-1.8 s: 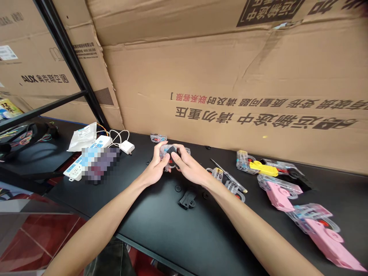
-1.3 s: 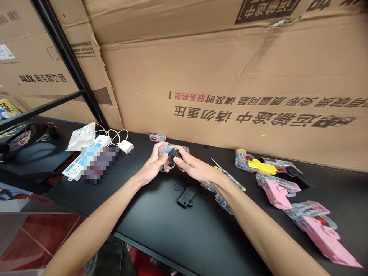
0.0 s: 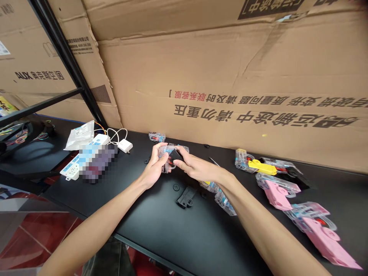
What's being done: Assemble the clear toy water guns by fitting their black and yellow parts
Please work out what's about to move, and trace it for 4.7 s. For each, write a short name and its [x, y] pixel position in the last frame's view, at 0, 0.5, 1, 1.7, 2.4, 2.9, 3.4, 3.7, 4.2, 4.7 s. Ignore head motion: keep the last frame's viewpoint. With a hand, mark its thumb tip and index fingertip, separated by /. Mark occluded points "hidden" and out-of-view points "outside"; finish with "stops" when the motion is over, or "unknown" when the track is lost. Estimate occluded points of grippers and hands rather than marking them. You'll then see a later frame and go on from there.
left hand: [169, 152]/[167, 145] [173, 155]/[171, 149] [177, 159]/[172, 150] [176, 157]/[171, 147] [171, 152]/[171, 146] [163, 147]/[166, 143] [166, 147]/[168, 142] [161, 145]/[163, 142] [160, 146]/[162, 142] [162, 148]/[165, 144]
right hand: [174, 161]/[167, 152] [175, 165]/[168, 156] [176, 166]/[171, 160] [175, 165]/[173, 159] [171, 159]/[171, 160] [167, 155]/[166, 156] [167, 154]/[169, 157] [166, 155]/[165, 154] [163, 156]/[165, 155] unknown

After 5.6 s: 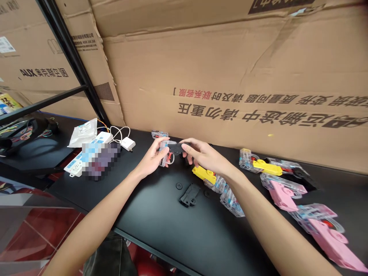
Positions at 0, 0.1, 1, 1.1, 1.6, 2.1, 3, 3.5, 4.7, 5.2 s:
clear toy water gun body: [166, 154] [164, 154] [161, 153] [162, 154] [173, 162] [172, 160] [165, 155] [157, 151] [165, 158] [178, 162]
black toy gun grip part: [176, 149] [175, 149] [175, 147] [177, 147] [189, 154] [184, 153] [179, 145] [168, 140] [173, 141] [184, 146]
small black round cap: [179, 186] [179, 186] [179, 178] [181, 173] [180, 156] [179, 154] hidden hidden hidden hidden
small black round cap: [208, 193] [208, 193] [208, 193] [208, 193] [208, 193] [208, 193] [208, 193] hidden [180, 155] [179, 153]
left hand: [171, 147]/[169, 139] [170, 146]/[168, 138] [165, 145]/[164, 139] [167, 146]/[166, 139] [177, 155]/[178, 147] [177, 154]/[176, 146] [173, 151]/[167, 139] [166, 150]/[159, 138] [165, 142]/[172, 141] [180, 158]/[181, 144]
right hand: [179, 146]/[176, 147] [180, 144]/[176, 143] [178, 180]/[179, 179] [178, 176]/[181, 174] [179, 156]/[178, 157] [181, 158]/[181, 158] [205, 169]/[205, 164] [211, 194]/[200, 186] [179, 164]/[182, 162] [177, 154]/[177, 153]

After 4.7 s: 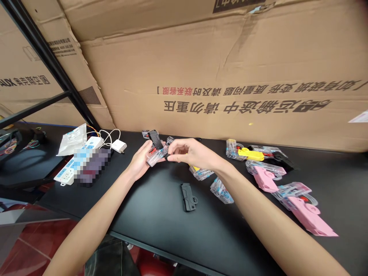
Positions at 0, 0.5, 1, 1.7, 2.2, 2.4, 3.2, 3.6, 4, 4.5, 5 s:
clear toy water gun body: [154, 156] [166, 159] [165, 159] [166, 165] [164, 173] [163, 172] [163, 172] [163, 172] [173, 166] [184, 159] [182, 160]
black toy gun grip part: [155, 139] [165, 142] [164, 142] [172, 153] [176, 169] [179, 170] [179, 170] [179, 170] hidden hidden hidden
clear toy water gun body: [146, 135] [146, 135] [146, 135] [146, 135] [146, 135] [146, 135] [146, 135] [146, 135] [150, 140] [155, 139] [158, 144]
black toy gun grip part: hidden hidden hidden hidden hidden [158, 157] [157, 151] [166, 154] [155, 178] [173, 145] [174, 145]
clear and yellow toy water gun: [201, 172] [201, 172] [201, 172] [201, 172] [201, 172] [201, 172] [210, 163] [212, 161] stops
left hand: [153, 140]/[160, 139] [168, 154]/[169, 140] [168, 153]/[169, 141] [170, 162]/[172, 147] [170, 167]/[171, 165] [166, 159]/[169, 156] [157, 156]/[156, 144] [152, 146]/[153, 138] [146, 146]/[149, 141] [149, 143]/[152, 140] [157, 146]/[155, 136]
right hand: [167, 160]/[170, 158] [164, 150]/[165, 150] [165, 151]/[169, 146] [171, 151]/[167, 141] [179, 149]/[173, 145] [174, 154]/[169, 148] [175, 154]/[166, 146] [169, 158]/[162, 148] [156, 182]/[155, 176] [169, 145]/[169, 142] [170, 147]/[167, 145]

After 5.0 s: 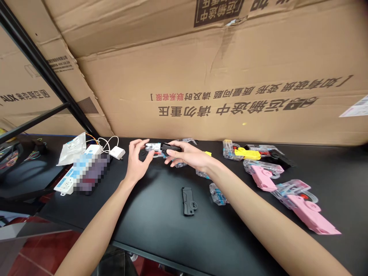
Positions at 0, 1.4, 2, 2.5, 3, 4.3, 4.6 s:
clear toy water gun body: [153, 149] [155, 150] [155, 152] [154, 154] [156, 156] [156, 161] [157, 162]
black toy gun grip part: [170, 149] [164, 149] [162, 151] [160, 149] [164, 151] [164, 157] [164, 159]
left hand: [153, 151]/[151, 141] [156, 152]/[153, 139] [156, 154]/[153, 138] [154, 155]/[154, 140] [157, 155]/[156, 141] [161, 158]/[157, 142] [161, 160]/[157, 142]
right hand: [165, 151]/[163, 149] [161, 151]/[161, 152] [162, 151]/[162, 151] [161, 149]/[162, 150] [165, 152]/[164, 155] [164, 160]/[166, 162] [164, 161]/[169, 163]

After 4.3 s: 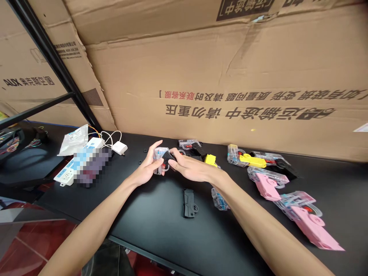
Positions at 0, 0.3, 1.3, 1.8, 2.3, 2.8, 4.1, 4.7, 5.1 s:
clear toy water gun body: [160, 159] [161, 161] [159, 157] [159, 157] [158, 155] [159, 154] [157, 155] [159, 150] [139, 142]
black toy gun grip part: [168, 156] [168, 158] [166, 154] [166, 155] [167, 155] [164, 157] [163, 156] [165, 153] [143, 142]
left hand: [165, 157]/[162, 140] [165, 160]/[162, 140] [164, 154]/[161, 144] [162, 151]/[160, 145] [160, 149]/[158, 144] [158, 148]/[158, 142] [158, 150]/[159, 145] [157, 147]/[157, 137] [139, 140]/[138, 131]
right hand: [168, 160]/[170, 161] [168, 161]/[172, 163] [166, 156]/[166, 158] [165, 157]/[165, 160] [164, 158]/[166, 160] [161, 158]/[161, 158] [161, 159]/[159, 154] [161, 152]/[161, 151] [165, 154]/[162, 146]

